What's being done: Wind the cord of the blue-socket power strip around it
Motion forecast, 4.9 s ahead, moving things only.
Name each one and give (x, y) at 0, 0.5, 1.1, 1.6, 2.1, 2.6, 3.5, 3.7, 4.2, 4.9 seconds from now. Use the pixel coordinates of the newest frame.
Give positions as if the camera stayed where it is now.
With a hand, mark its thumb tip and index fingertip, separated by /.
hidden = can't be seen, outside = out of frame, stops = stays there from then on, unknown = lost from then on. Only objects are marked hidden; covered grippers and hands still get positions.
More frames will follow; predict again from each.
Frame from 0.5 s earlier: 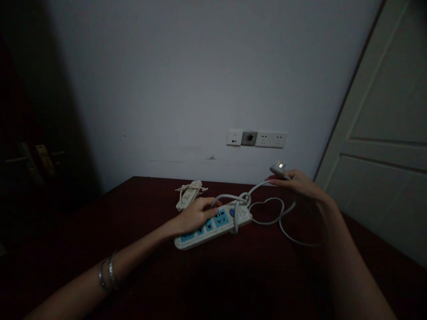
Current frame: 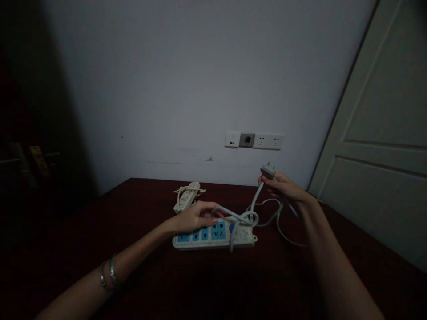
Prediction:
white power strip with blue sockets and grey cord: (213, 235) (208, 213) (199, 217) (202, 215) (207, 217) (203, 211) (202, 215) (202, 213) (203, 212) (209, 217)
left hand: (222, 222)/(229, 216) (212, 201)/(217, 199) (207, 207)/(212, 207) (210, 204)/(216, 203) (225, 214)/(217, 185) (223, 214)/(216, 180) (215, 205)/(220, 190) (214, 200)/(221, 188) (213, 195)/(210, 201) (217, 191)/(216, 201)
right hand: (260, 179)/(259, 184) (257, 170)/(260, 176) (247, 198)/(238, 188) (226, 202)/(221, 197) (222, 198)/(220, 196) (220, 193)/(221, 187) (224, 196)/(226, 204) (224, 194)/(225, 201) stops

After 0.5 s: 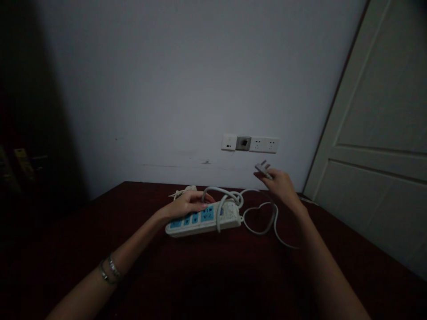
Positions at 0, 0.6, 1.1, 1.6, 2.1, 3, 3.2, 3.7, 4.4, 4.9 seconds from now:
white power strip with blue sockets and grey cord: (204, 220) (195, 224) (198, 222) (203, 224) (199, 217) (198, 221) (198, 220) (199, 218) (205, 224) (201, 221)
left hand: (208, 207)/(213, 205) (203, 213)/(208, 213) (206, 210)/(213, 208) (221, 220)/(214, 190) (219, 220)/(212, 185) (211, 211)/(217, 195) (210, 206)/(217, 193) (209, 201)/(206, 206) (213, 197)/(212, 206) (208, 198)/(209, 208)
right hand: (254, 175)/(257, 180) (243, 204)/(235, 192) (223, 208)/(218, 203) (218, 204)/(216, 201) (217, 198)/(217, 192) (220, 201)/(223, 209) (220, 200)/(221, 207) (222, 200)/(222, 206) (223, 198)/(218, 206) (214, 198)/(214, 200)

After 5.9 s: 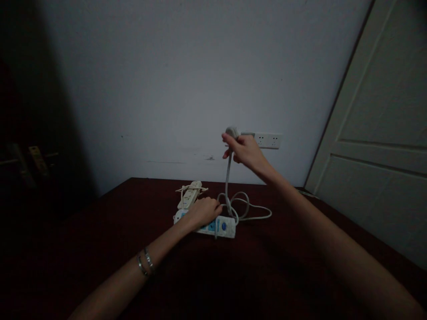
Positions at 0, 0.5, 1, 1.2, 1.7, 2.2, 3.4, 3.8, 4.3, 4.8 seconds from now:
white power strip with blue sockets and grey cord: (205, 224) (200, 214) (203, 211) (205, 210) (206, 209) (196, 196) (213, 183) (209, 189) (207, 191) (203, 198)
left hand: (221, 205)/(215, 213) (216, 199)/(211, 203) (215, 189)/(211, 194) (219, 189)/(213, 191) (222, 190)/(216, 191) (211, 176)/(205, 179) (224, 167)/(221, 168) (218, 172)/(214, 171) (214, 172)/(211, 173) (217, 181)/(214, 183)

